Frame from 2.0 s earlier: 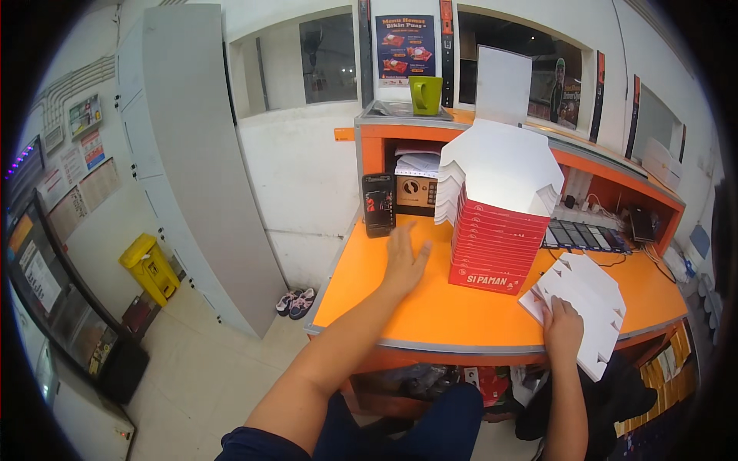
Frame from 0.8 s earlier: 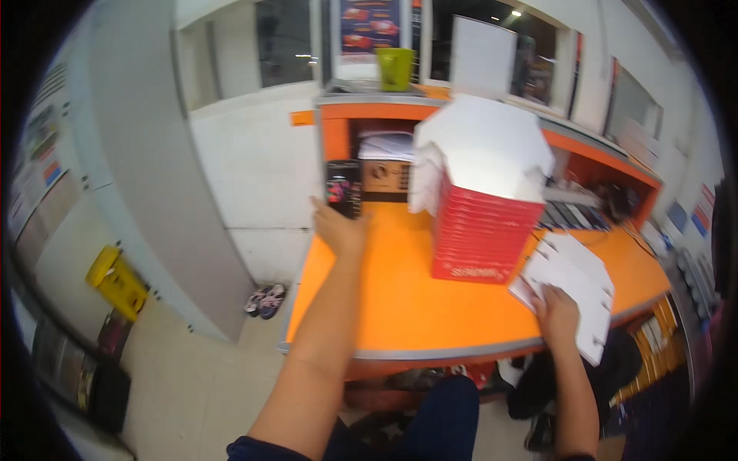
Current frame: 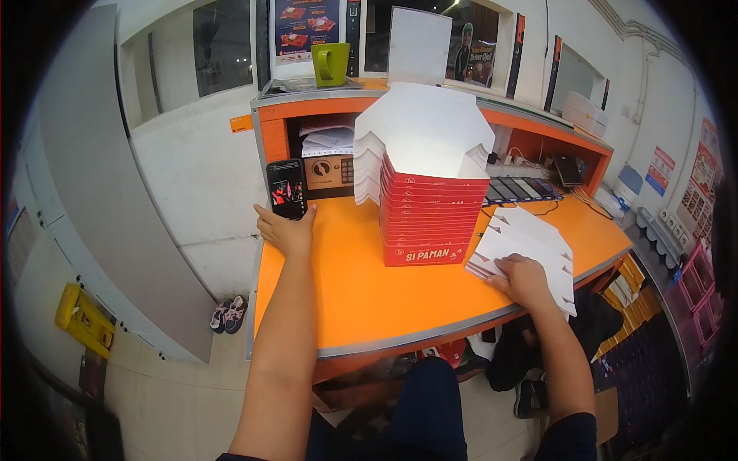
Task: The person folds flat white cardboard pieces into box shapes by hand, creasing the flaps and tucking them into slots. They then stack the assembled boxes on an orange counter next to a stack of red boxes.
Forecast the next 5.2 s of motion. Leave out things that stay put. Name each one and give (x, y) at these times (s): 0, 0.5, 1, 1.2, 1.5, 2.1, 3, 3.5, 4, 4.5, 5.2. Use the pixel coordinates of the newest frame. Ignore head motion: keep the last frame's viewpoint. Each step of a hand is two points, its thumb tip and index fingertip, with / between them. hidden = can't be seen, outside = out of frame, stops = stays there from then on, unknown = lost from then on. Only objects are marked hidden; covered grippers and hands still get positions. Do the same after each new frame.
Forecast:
bunch of flat red-and-white cardboard box blanks: (527, 250) (528, 253) (587, 210) (608, 212) (531, 319) (350, 416) (333, 421) (334, 423) (264, 459) outside outside
left hand: (312, 208)/(254, 207) (313, 204)/(254, 208) (290, 186)/(247, 192) (295, 173)/(257, 167) (407, 320)/(380, 249) (272, 434)/(262, 418) (270, 436)/(255, 424) (268, 439)/(258, 431) outside outside outside
right hand: (488, 281)/(499, 263) (498, 257)/(503, 255) (625, 218)/(634, 204) (666, 279)/(678, 264) unknown

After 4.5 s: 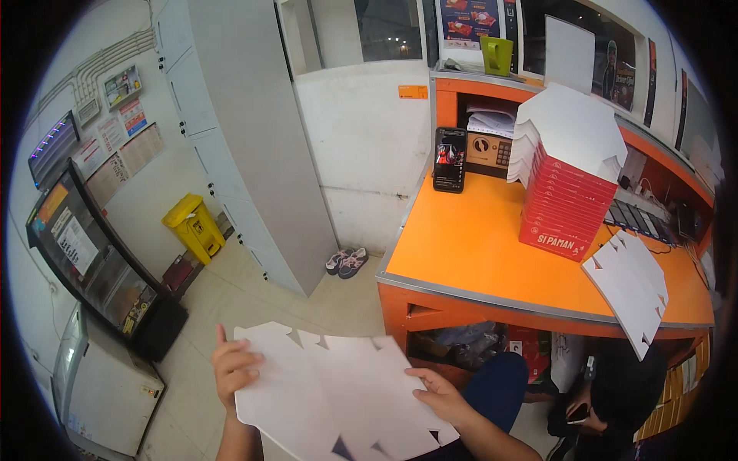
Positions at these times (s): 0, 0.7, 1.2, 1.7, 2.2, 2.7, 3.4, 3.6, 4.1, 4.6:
bunch of flat red-and-white cardboard box blanks: (340, 392) (342, 380) (349, 372) (340, 357) (344, 356) (329, 354) (370, 361) (391, 362) (511, 383) (511, 392)
left hand: (264, 374)/(254, 373) (265, 380)/(263, 365) (270, 389)/(263, 377) (272, 379)/(262, 370) (271, 376)/(262, 367) (256, 379)/(250, 371) (281, 369)/(275, 354) (306, 369)/(299, 352) (413, 409)/(420, 397) (477, 389)/(477, 389)
right hand: (412, 393)/(404, 375) (417, 383)/(416, 353) (409, 374)/(405, 366) (431, 401)/(429, 387) (494, 451)/(466, 448) (512, 446)/(461, 450) (425, 375)/(424, 363) (449, 373)/(449, 367) (572, 384)/(578, 378) (543, 367)/(550, 360)

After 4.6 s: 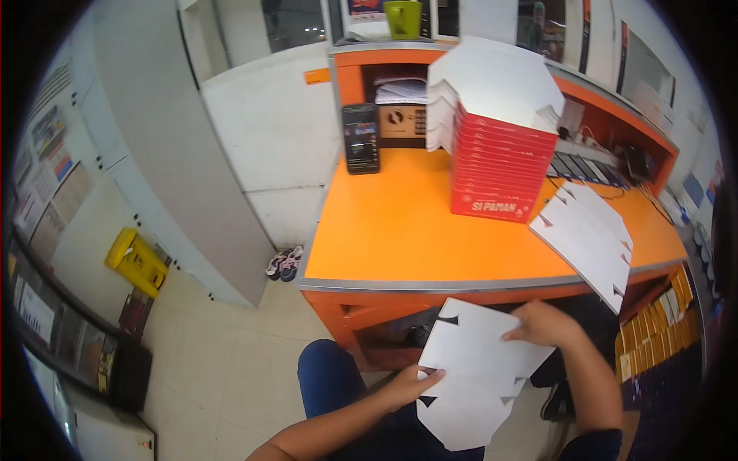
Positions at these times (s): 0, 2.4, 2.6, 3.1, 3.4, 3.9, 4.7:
bunch of flat red-and-white cardboard box blanks: (479, 371) (442, 393) (444, 399) (455, 391) (458, 391) (466, 383) (417, 346)
left hand: (441, 375)/(442, 373) (436, 348)/(448, 334) (442, 364)/(450, 336) (450, 349)/(452, 336) (448, 339)/(450, 340) (432, 370)/(436, 329) (341, 377)/(345, 360)
right hand: (506, 340)/(512, 331) (457, 357)/(462, 338) (452, 367)/(462, 340) (463, 358)/(464, 335) (472, 344)/(467, 333) (515, 349)/(510, 341) (488, 360)/(487, 339)

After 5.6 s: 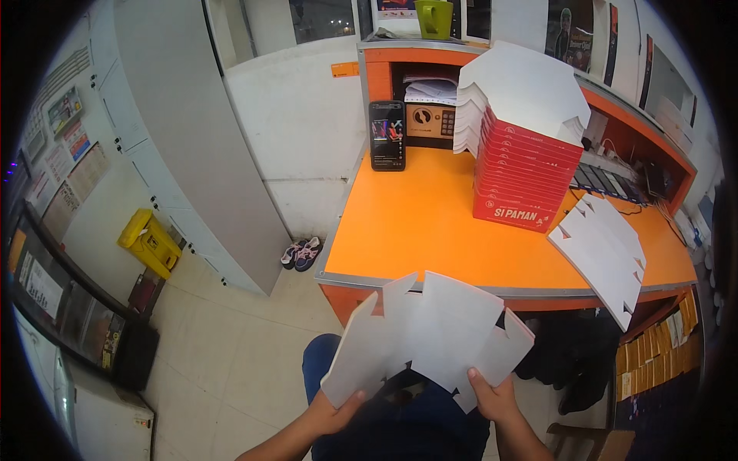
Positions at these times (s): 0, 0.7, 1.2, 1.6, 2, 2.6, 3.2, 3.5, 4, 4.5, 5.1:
bunch of flat red-and-white cardboard box blanks: (424, 334) (424, 351) (417, 365) (424, 366) (432, 366) (423, 342) (398, 350) (397, 349) (386, 351) (370, 348) (350, 324)
left hand: (363, 395)/(368, 374) (392, 414)/(396, 380) (411, 423)/(407, 374) (410, 429)/(410, 377) (407, 433)/(410, 382) (348, 396)/(357, 375) (353, 412)/(361, 389) (356, 417)/(361, 392) (346, 410)/(348, 386) (285, 369)/(283, 347) (317, 363)/(315, 349)
right hand: (472, 371)/(473, 351) (441, 385)/(444, 359) (424, 393)/(421, 372) (426, 399)/(425, 373) (431, 401)/(429, 379) (482, 367)/(480, 351) (427, 364)/(473, 326) (430, 353)/(466, 317) (425, 358)/(456, 322) (436, 372)/(431, 357) (399, 383)/(402, 359)

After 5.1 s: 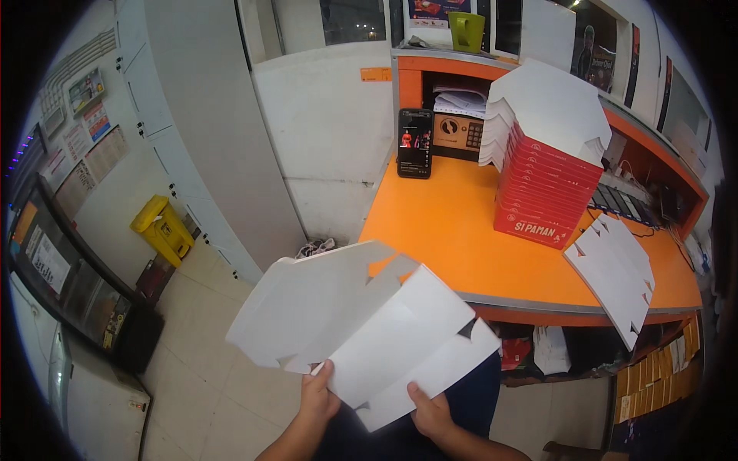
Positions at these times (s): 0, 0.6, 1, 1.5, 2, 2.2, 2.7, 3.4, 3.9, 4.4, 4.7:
bunch of flat red-and-white cardboard box blanks: (363, 326) (245, 325) (213, 371) (218, 404) (203, 419) (186, 401) (250, 380) (254, 414) (258, 417) (326, 390) (360, 390)
left hand: (326, 363)/(325, 348) (226, 374)/(221, 358) (207, 426)/(198, 415) (218, 458)/(213, 451) outside/(197, 454) (191, 453)/(182, 439) (238, 425)/(231, 410) (236, 450)/(230, 439) (244, 452)/(238, 438) (299, 420)/(295, 407) (335, 407)/(327, 393)
right hand: (407, 388)/(412, 364) (348, 257)/(347, 231) (330, 277)/(348, 272) (335, 253)/(348, 253) (345, 237)/(357, 237) (345, 241)/(357, 241) (342, 255)/(347, 247) (299, 353)/(319, 349) (326, 394)/(346, 383) (384, 380)/(380, 369) (426, 370)/(426, 350)

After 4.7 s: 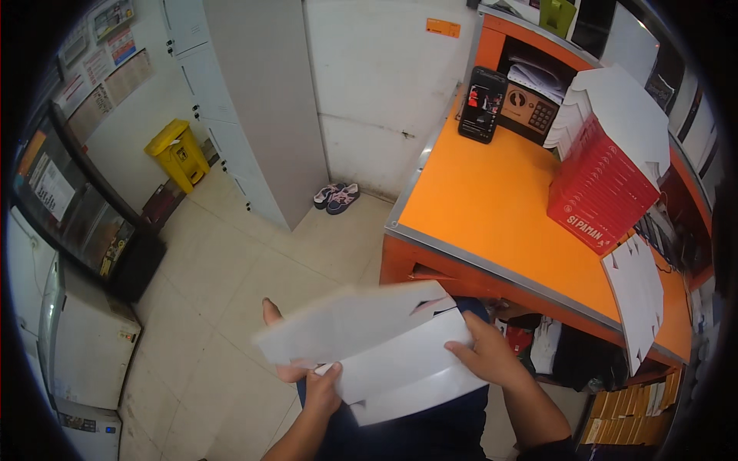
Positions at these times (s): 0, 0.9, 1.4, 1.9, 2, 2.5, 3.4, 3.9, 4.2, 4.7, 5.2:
bunch of flat red-and-white cardboard box blanks: (375, 352) (403, 361) (396, 367) (395, 369) (397, 367) (393, 372) (394, 373) (389, 376) stops
left hand: (342, 365)/(335, 348) (320, 416)/(320, 379) (405, 326)/(408, 302) (405, 329)/(404, 319) (406, 328)/(406, 317) (418, 330)/(415, 323) (408, 329)/(414, 324) (399, 335)/(406, 327) (404, 344)/(409, 330) (404, 365)/(407, 340) (403, 366)/(407, 338)
right hand: (450, 344)/(454, 322) (449, 316)/(437, 306) (421, 321)/(419, 315) (441, 323)/(437, 316) (440, 321)/(437, 315) (443, 322)/(439, 319) (444, 326)/(442, 323) (428, 333)/(426, 328) (429, 343)/(429, 338) (437, 353)/(434, 342) (434, 359)/(434, 345)

